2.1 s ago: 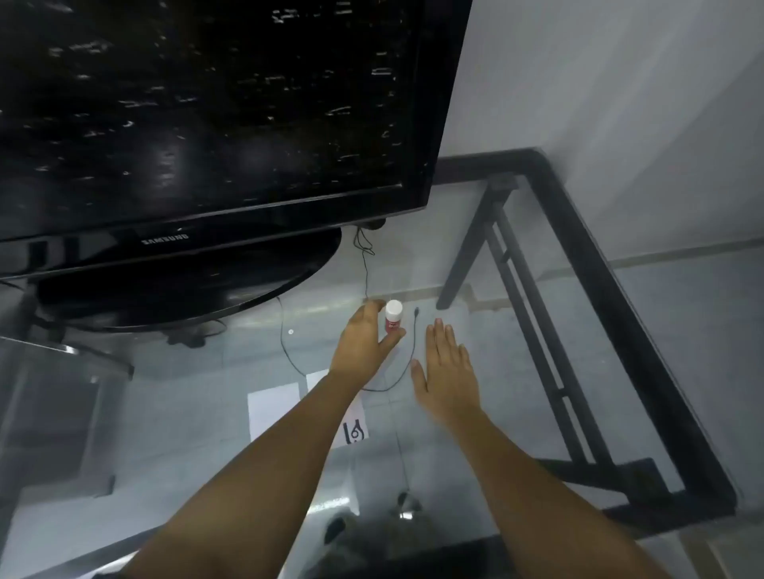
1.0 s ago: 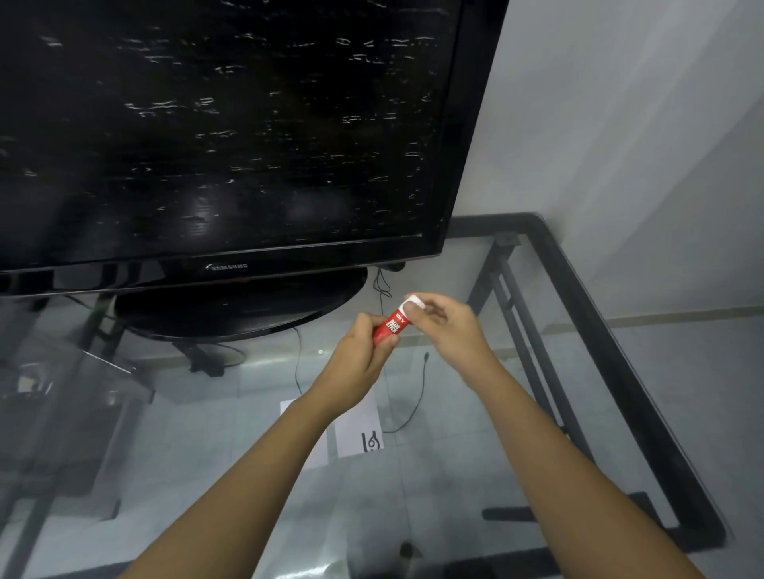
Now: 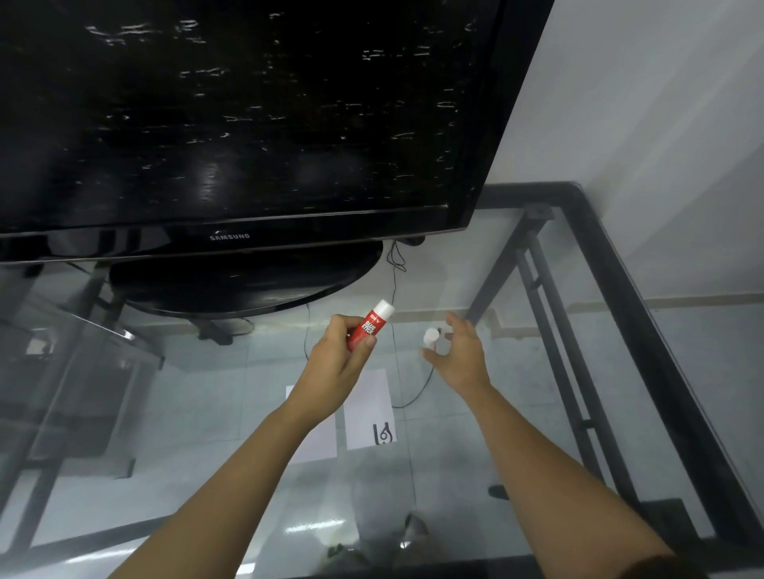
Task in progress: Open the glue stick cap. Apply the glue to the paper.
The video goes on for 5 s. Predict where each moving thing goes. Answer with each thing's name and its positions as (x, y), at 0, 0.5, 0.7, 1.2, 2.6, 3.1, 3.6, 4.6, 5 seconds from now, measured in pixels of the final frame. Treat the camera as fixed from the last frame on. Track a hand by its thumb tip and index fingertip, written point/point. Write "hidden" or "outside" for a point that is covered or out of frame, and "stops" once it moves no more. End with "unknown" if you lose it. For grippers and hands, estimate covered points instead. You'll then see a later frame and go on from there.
red and white glue stick: (370, 326) (384, 287) (387, 287) (387, 290) (372, 277) (372, 271) (376, 264) (337, 359) (334, 383)
left hand: (369, 335)/(365, 321) (385, 307)/(358, 298) (388, 308)/(360, 296) (350, 304)/(365, 309) (334, 298)/(348, 285) (329, 283)/(350, 288) (336, 289)/(344, 281) (310, 373)/(314, 361) (301, 382)/(313, 378)
right hand: (426, 343)/(442, 313) (399, 276)/(389, 285) (393, 278)/(384, 283) (387, 279)/(383, 291) (379, 263)/(376, 268) (375, 255)/(372, 261) (378, 253)/(374, 259) (386, 422)/(385, 382) (389, 436)/(392, 399)

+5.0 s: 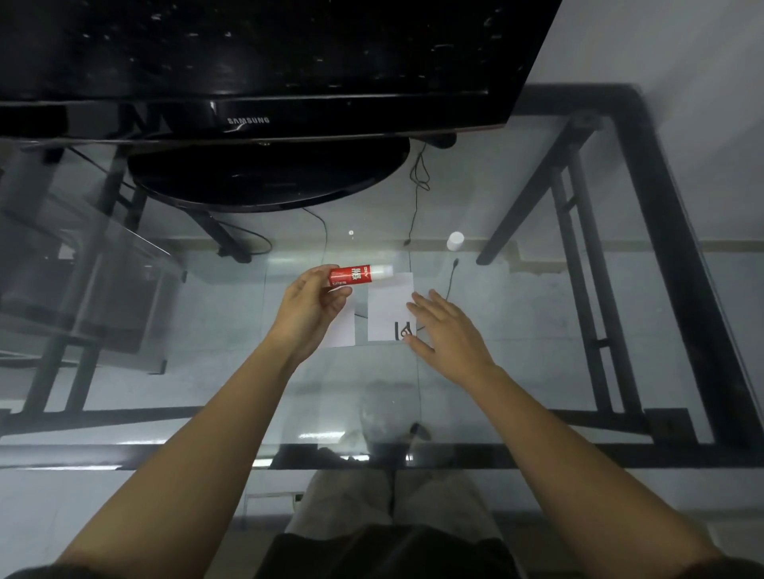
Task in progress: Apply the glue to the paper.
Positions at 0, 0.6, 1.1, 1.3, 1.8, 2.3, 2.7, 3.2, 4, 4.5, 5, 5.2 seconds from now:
red and white glue stick: (356, 275) (366, 303) (369, 301) (383, 313) (382, 302) (387, 303) (385, 291) (385, 263) (397, 292) (402, 296) (411, 295) (407, 279)
left hand: (324, 271)/(335, 269) (381, 319)/(373, 302) (381, 315)/(373, 300) (394, 332)/(389, 314) (392, 319)/(386, 300) (397, 325)/(391, 308) (397, 311)/(388, 293) (399, 288)/(387, 272) (407, 308)/(395, 294) (409, 317)/(405, 299) (419, 316)/(414, 298) (415, 292)/(407, 275)
right hand: (407, 331)/(411, 299) (410, 330)/(412, 302) (410, 330)/(412, 301) (410, 330)/(412, 302) (411, 330)/(412, 301) (411, 330)/(412, 301) (410, 329)/(413, 300) (411, 329)/(425, 286) (409, 330)/(443, 277) stops

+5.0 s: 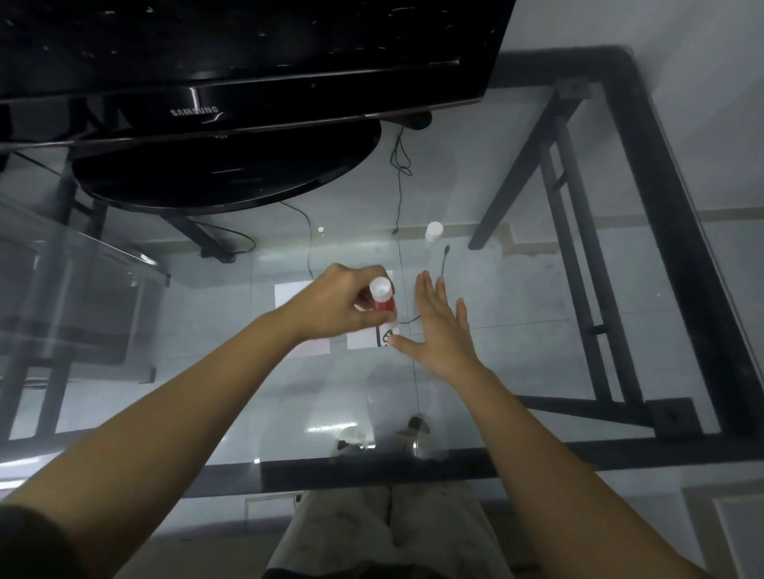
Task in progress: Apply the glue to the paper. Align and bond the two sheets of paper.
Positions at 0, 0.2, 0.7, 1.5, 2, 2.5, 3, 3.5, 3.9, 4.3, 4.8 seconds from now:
red and white glue stick: (383, 296) (380, 278) (383, 264) (389, 193) (395, 213) stops
white paper with black mark on one side: (374, 316) (374, 316) (374, 316) (374, 316) (374, 316) (378, 308) (379, 310) (441, 312) (437, 293) (391, 297) (377, 330)
blank white paper: (301, 315) (301, 315) (301, 315) (301, 315) (301, 315) (301, 315) (286, 324) (362, 321) (354, 344) stops
left hand: (393, 319)/(388, 300) (389, 292)/(380, 273) (393, 285)/(384, 265) (386, 217)/(372, 198) (403, 232)/(395, 207) (337, 260)/(340, 235) (299, 337)/(295, 310) (366, 325)/(361, 297) (353, 286)/(356, 282) (369, 282)/(366, 291) (351, 300)/(352, 299)
right hand: (386, 332)/(421, 272) (386, 333)/(421, 271) (388, 332)/(422, 272) (388, 331)/(400, 286) (378, 312)/(407, 289) (383, 325)/(409, 293) (386, 328)/(408, 288) (445, 323)/(467, 287) (442, 309)/(446, 295) (367, 333)/(384, 312) (395, 299)/(401, 296)

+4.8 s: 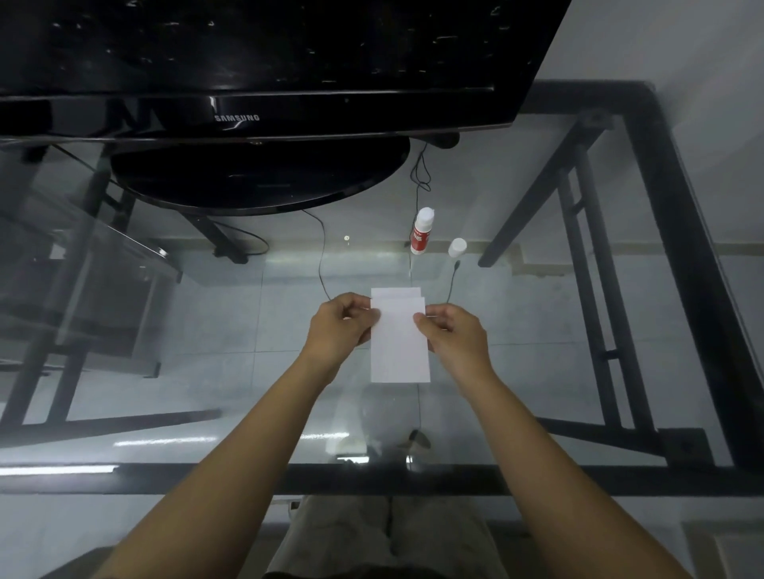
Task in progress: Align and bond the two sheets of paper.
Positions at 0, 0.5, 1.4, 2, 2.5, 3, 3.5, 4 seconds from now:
white paper with black mark on one side: (399, 340) (400, 325) stops
left hand: (374, 309)/(375, 309) (374, 296)/(370, 293) (370, 292)/(367, 296) (374, 289)/(362, 288) (370, 380)/(387, 341) (383, 325)/(375, 288) stops
right hand: (417, 311)/(423, 309) (418, 300)/(425, 299) (416, 297)/(425, 298) (411, 322)/(406, 292) (411, 323)/(407, 291) (411, 324)/(409, 290) (400, 372)/(399, 326) (412, 362)/(409, 317)

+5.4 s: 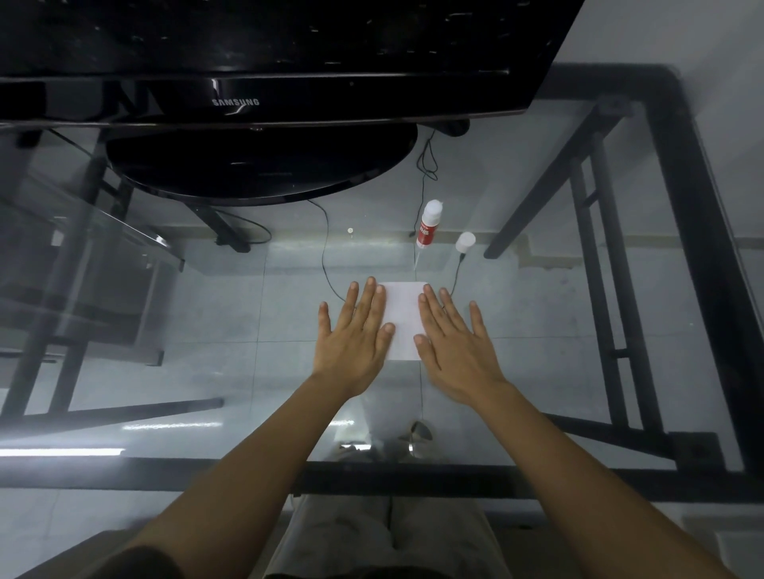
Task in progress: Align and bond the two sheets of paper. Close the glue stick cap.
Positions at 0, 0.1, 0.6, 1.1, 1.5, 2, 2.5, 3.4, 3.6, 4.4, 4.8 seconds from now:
red and white glue stick: (427, 224) (427, 224) (429, 225) (421, 218) (432, 232) (449, 216) (451, 197) (451, 163) (439, 157) (418, 161) (413, 157)
white glue stick cap: (466, 242) (466, 242) (466, 242) (466, 242) (466, 242) (466, 242) (466, 242) (466, 242) (466, 242) (467, 246) (472, 164)
left hand: (387, 320)/(372, 281) (374, 303)/(354, 265) (437, 242)/(419, 220) (427, 239)/(409, 225) (436, 253)/(409, 248) (407, 215)/(424, 233) (416, 201)/(427, 263) (405, 175)/(422, 223) (392, 161)/(419, 207) (408, 203)/(385, 174) (405, 196)/(385, 171)
right hand: (419, 332)/(429, 290) (429, 324)/(438, 281) (462, 301)/(483, 269) (476, 250)/(471, 241) (443, 211)/(436, 220) (477, 185)/(464, 192) (479, 162)/(460, 169) (472, 127)/(456, 137) (465, 121)/(450, 131) (465, 256)/(462, 228) (467, 170)/(474, 152)

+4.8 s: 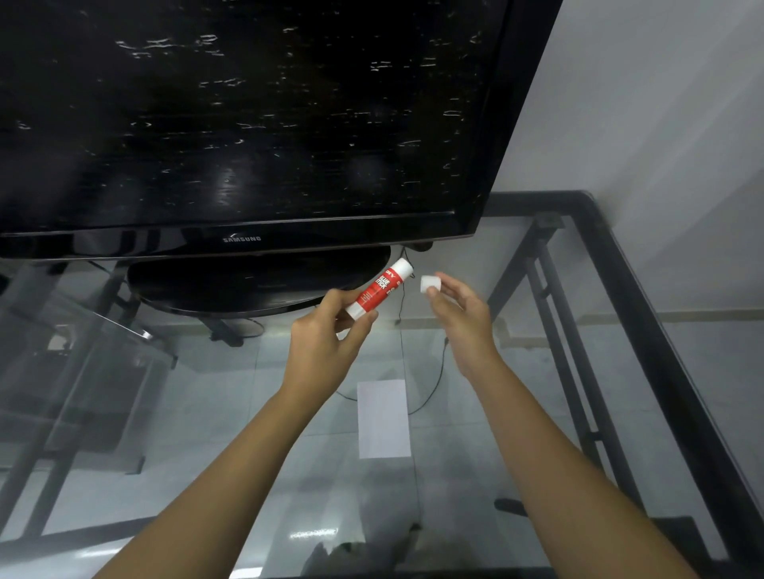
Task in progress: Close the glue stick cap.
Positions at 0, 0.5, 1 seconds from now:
red and white glue stick: (380, 289) (397, 298) (400, 298)
left hand: (376, 317)/(359, 297) (388, 324)/(380, 297) (398, 317)/(385, 293)
right hand: (425, 290)/(430, 275) (434, 284)/(431, 263) (429, 278)/(430, 257)

